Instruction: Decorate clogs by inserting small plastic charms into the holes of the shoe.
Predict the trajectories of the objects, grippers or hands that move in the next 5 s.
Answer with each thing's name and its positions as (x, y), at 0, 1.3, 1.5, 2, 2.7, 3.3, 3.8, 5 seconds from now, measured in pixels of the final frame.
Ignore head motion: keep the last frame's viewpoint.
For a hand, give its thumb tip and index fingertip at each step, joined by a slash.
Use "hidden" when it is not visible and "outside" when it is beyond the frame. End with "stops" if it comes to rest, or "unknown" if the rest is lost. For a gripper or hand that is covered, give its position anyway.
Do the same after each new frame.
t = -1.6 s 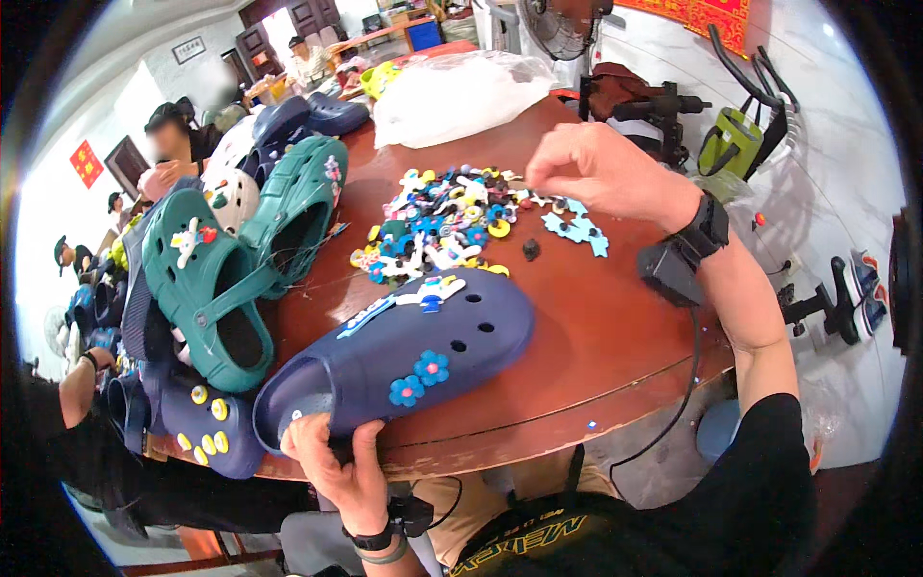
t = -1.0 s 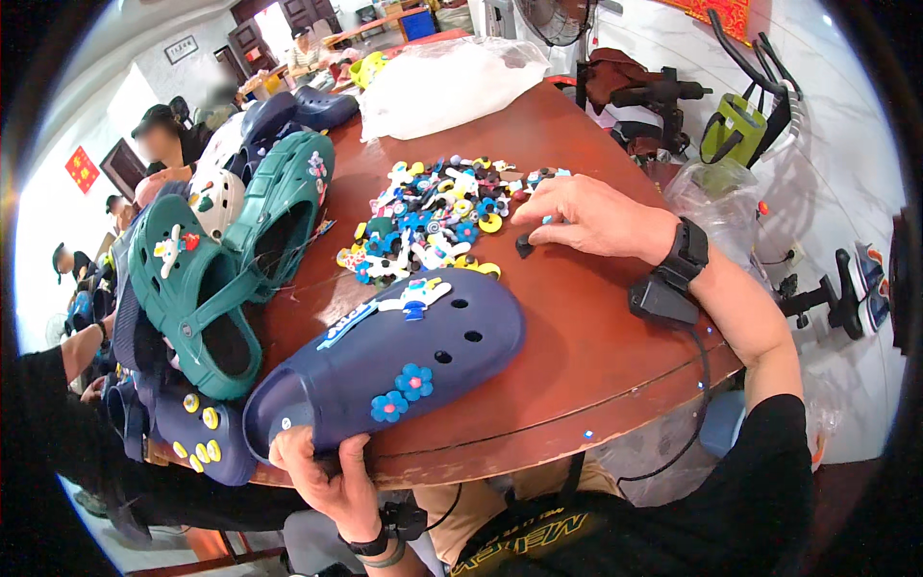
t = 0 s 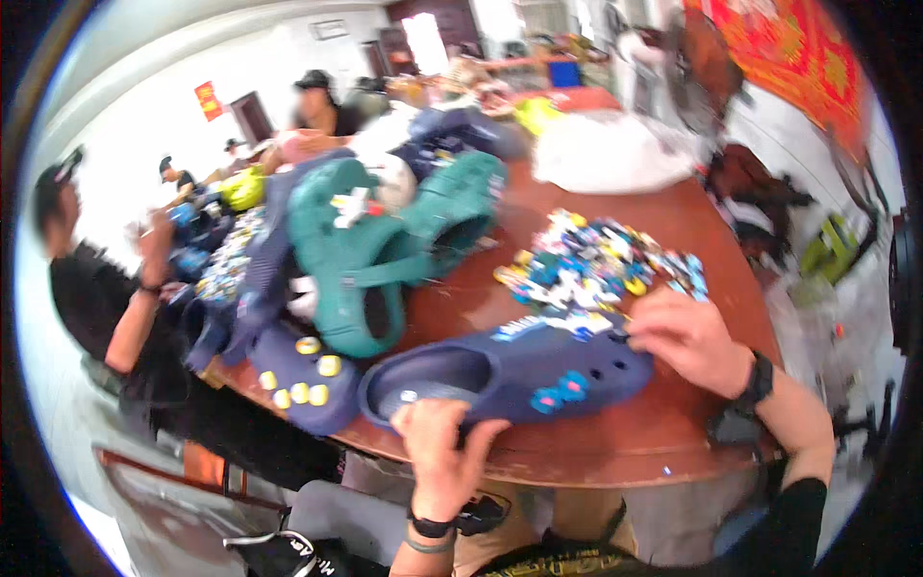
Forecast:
blue Alice banner charm: hidden hidden hidden hidden (610, 362) (606, 381) (602, 350) (607, 364)
left hand: (499, 423)/(470, 410) (502, 425)/(472, 411) (503, 423)/(474, 410) (500, 432)/(471, 420) (475, 429)/(446, 410) unknown
right hand: (633, 348)/(629, 328) (680, 297)/(682, 264) (693, 305)/(694, 275) (679, 305)/(681, 297) (629, 362)/(620, 351) (624, 398)/(591, 384) (635, 357)/(620, 343) (631, 401)/(620, 363)

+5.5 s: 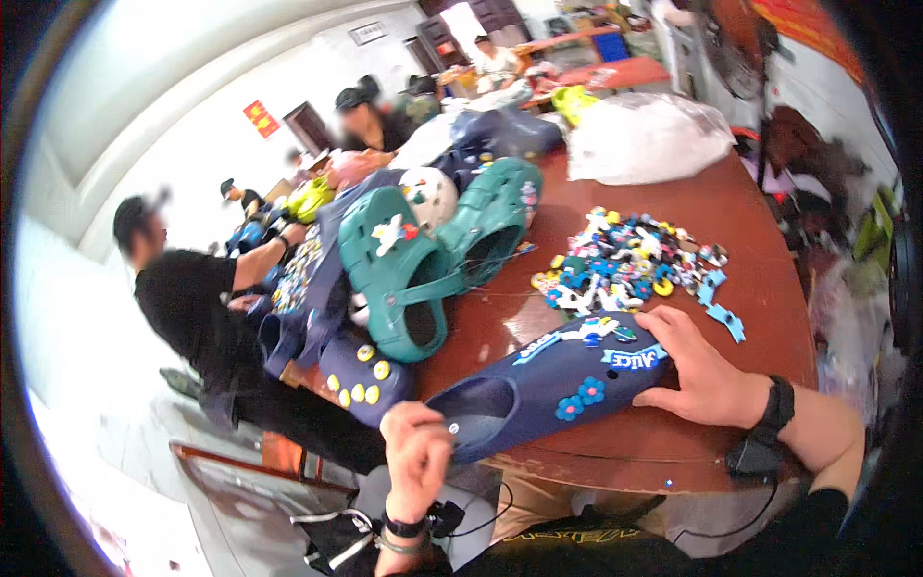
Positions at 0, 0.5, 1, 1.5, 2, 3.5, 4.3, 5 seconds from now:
navy blue clog: (548, 382) (552, 407) (485, 214) (454, 184) (468, 202) stops
navy blue clog: (329, 267) (329, 267) (329, 267) (329, 267) (329, 267) (514, 405) (506, 412) (521, 427)
blue Alice banner charm: (633, 358) (634, 330) hidden hidden hidden hidden hidden hidden
white rabbit charm: hidden hidden hidden hidden hidden (562, 361) (567, 368) (596, 333)
blue Alice banner charm: hidden hidden hidden hidden hidden (587, 431) (593, 460) (599, 462)
blue flower charm: hidden hidden hidden hidden hidden (619, 368) (631, 384) (641, 397)
swirl lollipop charm: hidden hidden hidden hidden hidden (650, 388) (668, 416) (664, 426)
small white cartoon charm: hidden hidden hidden hidden hidden (647, 421) (657, 451) (659, 457)
left hand: (461, 442)/(449, 434) (447, 478)/(469, 435) (434, 298)/(451, 259) (445, 206)/(448, 201) (356, 293)/(307, 265) (560, 450)/(521, 430) (575, 466)/(537, 453) (574, 456)/(534, 441)
right hand: (640, 407)/(640, 323) (659, 382)/(660, 304) (688, 335)/(679, 278) (675, 350)/(664, 305) (670, 365)/(660, 321) (670, 419)/(665, 350) (571, 389)/(564, 357) (592, 343)/(607, 340)

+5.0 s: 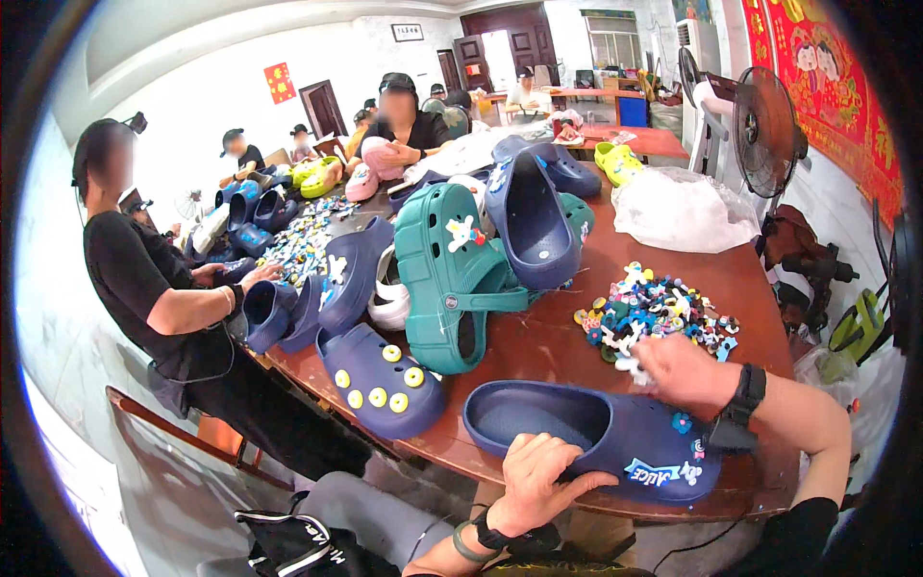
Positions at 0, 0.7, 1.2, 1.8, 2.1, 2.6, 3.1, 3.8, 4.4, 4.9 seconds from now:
navy blue clog: (598, 439) (590, 401) (590, 401) (592, 414) (591, 409) (586, 408) (583, 401) (592, 401) (589, 400) (588, 414)
blue Alice banner charm: (656, 473) (629, 417) (629, 460) (642, 412) (647, 387) (653, 346) stops
blue flower charm: (681, 423) (652, 372) (643, 371) (665, 395) (658, 376) hidden hidden (689, 401) hidden hidden
swirl lollipop charm: (698, 447) (671, 389) (665, 390) (680, 407) (688, 416) (688, 407) hidden hidden hidden hidden
small white cartoon charm: (692, 473) (674, 437) (663, 415) (684, 442) (685, 429) (686, 426) (683, 419) (683, 426) (684, 406) (683, 419)
left hand: (608, 476)/(580, 458) (575, 434)/(558, 416) (569, 440)/(546, 418) (589, 464)/(568, 446) (597, 456)/(572, 436) (599, 447)/(578, 426) (602, 445)/(578, 426) (595, 446)/(574, 419) (596, 436)/(577, 418) (601, 447)/(579, 429)
right hand: (630, 375)/(639, 375) (632, 450)/(634, 403) (631, 461)/(631, 445) (665, 412)/(658, 375) (660, 399)/(653, 384) (682, 358)/(674, 371) (670, 401)/(686, 394) (666, 402)/(688, 401) (677, 348)/(683, 348) (673, 426)/(662, 383)

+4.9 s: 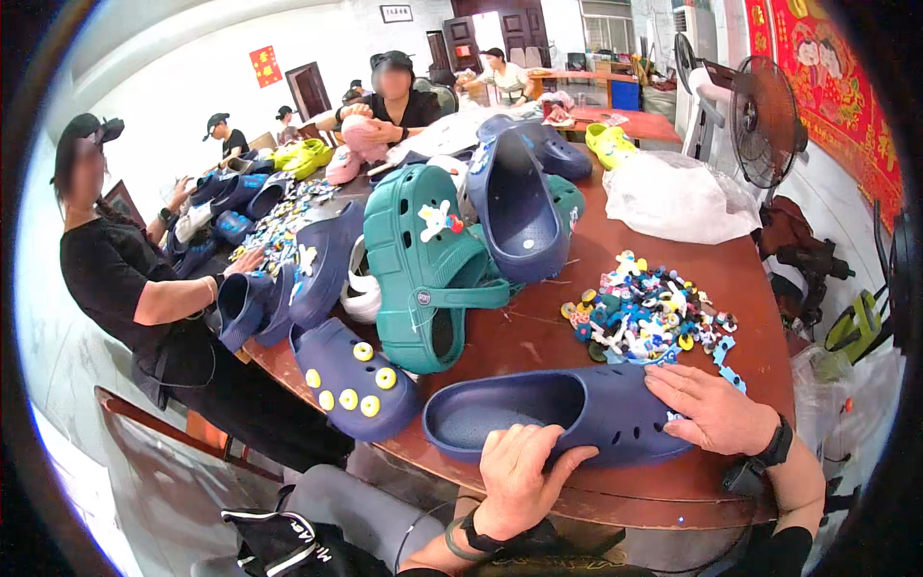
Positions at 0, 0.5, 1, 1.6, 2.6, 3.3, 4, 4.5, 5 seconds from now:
navy blue clog: (570, 415) (559, 404) (559, 404) (576, 434) (569, 435) (572, 442) (583, 434) (582, 411) (562, 428)
blue Alice banner charm: (642, 347) (642, 347) (642, 347) (642, 347) (652, 352) (592, 401) (577, 401) (565, 375) (593, 382)
small white cartoon charm: (674, 420) (693, 338) hidden hidden hidden hidden hidden hidden hidden
left hand: (584, 452)/(559, 434) (418, 432)/(332, 399) (157, 444)/(150, 408) (536, 485)/(505, 471) (550, 498)/(508, 477) (544, 497)/(502, 477) (536, 489)/(492, 470) (537, 462)/(496, 453) (547, 469)/(521, 457)
right hand: (662, 427)/(651, 381) (687, 344)/(686, 340) (672, 357)/(676, 342) (650, 350)/(647, 334) (657, 359)/(649, 349) (624, 406)/(612, 403) (686, 338)/(682, 330) (667, 347)/(662, 332) (678, 369)/(677, 360)

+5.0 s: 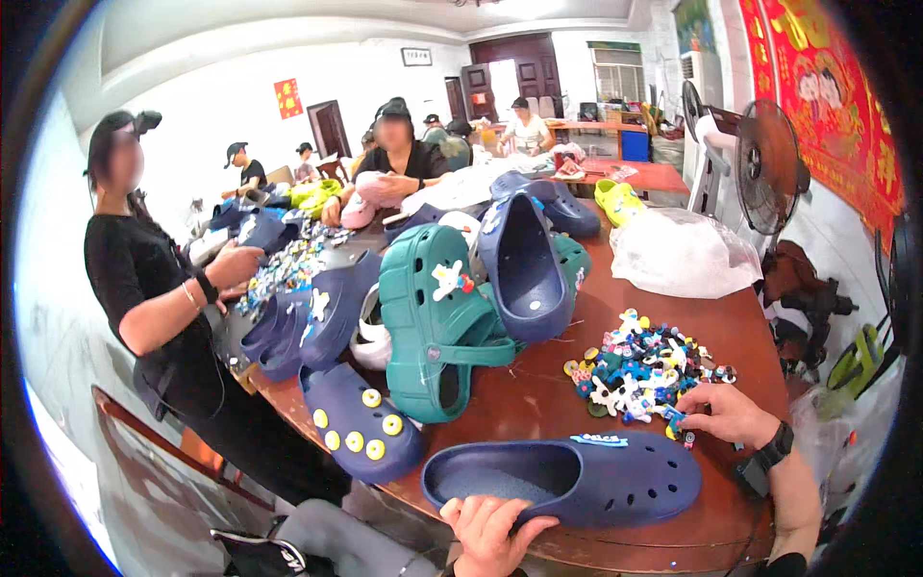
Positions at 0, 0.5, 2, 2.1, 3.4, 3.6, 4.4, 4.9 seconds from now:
navy blue clog: (565, 482) (537, 471) (571, 464) (571, 464) (569, 473) (568, 470) (558, 472) (558, 472)
blue Alice banner charm: (598, 440) (659, 407) (589, 431) (590, 431) (547, 440) (547, 438) (588, 442) (587, 439)
blue Alice banner charm: (675, 415) hidden (624, 491) (625, 491) (583, 517) (584, 516) (619, 501) (617, 503)
small white cartoon charm: hidden hidden hidden hidden (673, 407) (646, 441) stops
left hand: (548, 519)/(524, 506) (558, 567)/(499, 481) (538, 507)/(518, 492) (538, 508)/(518, 493) (510, 511)/(486, 499) (510, 509)/(487, 498) (542, 516)/(514, 500) (541, 515)/(512, 499)
right hand: (681, 427)/(681, 418) (705, 412)/(706, 403) (655, 497)/(643, 489) (654, 500)/(644, 490) (681, 419)/(677, 410) (659, 457)/(654, 443) (659, 470)/(644, 453) (683, 461)/(673, 434)

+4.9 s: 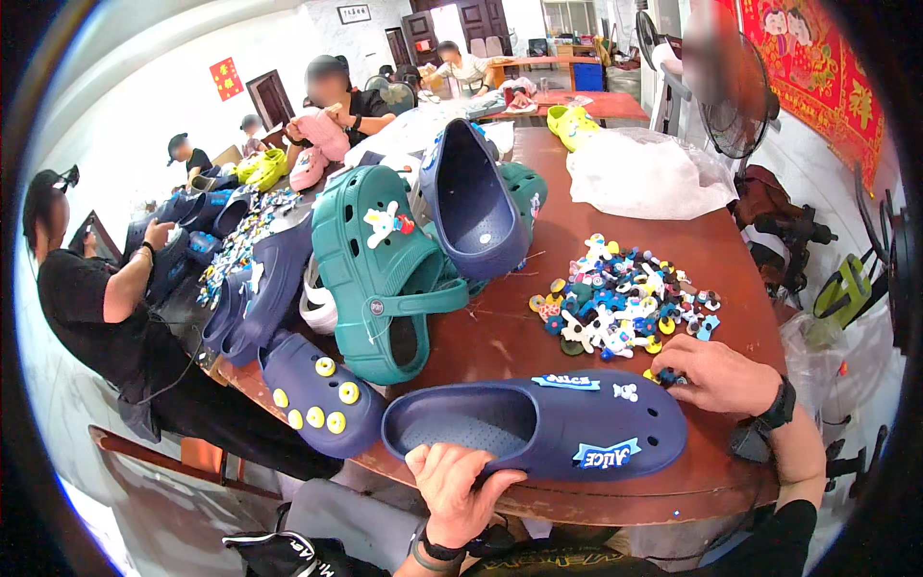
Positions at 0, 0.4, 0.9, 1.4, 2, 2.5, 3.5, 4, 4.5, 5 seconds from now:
blue Alice banner charm: (567, 382) (553, 379) (547, 377) (546, 383) (539, 378) (534, 379) (562, 383) (567, 374) (573, 372) (555, 366)
blue Alice banner charm: (606, 456) (590, 459) (579, 460) (580, 469) (566, 465) (562, 467) (601, 457) (609, 446) (616, 440) (629, 446)
blue flower charm: (669, 376) (669, 352) (650, 403) (638, 416) (644, 408) (626, 417) (648, 410) (651, 403) (654, 401) (667, 387)
swirl lollipop charm: (683, 362) (683, 362) (683, 362) (683, 362) hidden hidden (649, 437) (652, 428) (656, 424) (678, 414)
small white cartoon charm: (625, 391) (618, 391) (611, 391) (610, 398) (602, 394) (599, 394) (622, 392) (625, 383) (628, 384) (629, 368)
left hand: (525, 475)/(491, 462) (512, 471)/(476, 462) (504, 470)/(465, 456) (505, 474)/(464, 461) (494, 466)/(461, 461) (487, 462)/(464, 459) (524, 477)/(487, 465) (528, 467)/(493, 456) (532, 465)/(501, 448) (507, 495)/(464, 489)
right hand: (673, 403)/(659, 374) (667, 365)/(662, 348) (661, 416)/(661, 405) (663, 442)/(655, 433) (658, 423)/(656, 412) (678, 384)/(675, 385) (661, 453)/(657, 437) (675, 456)/(659, 439) (658, 464)/(655, 390) (679, 469)/(693, 334)

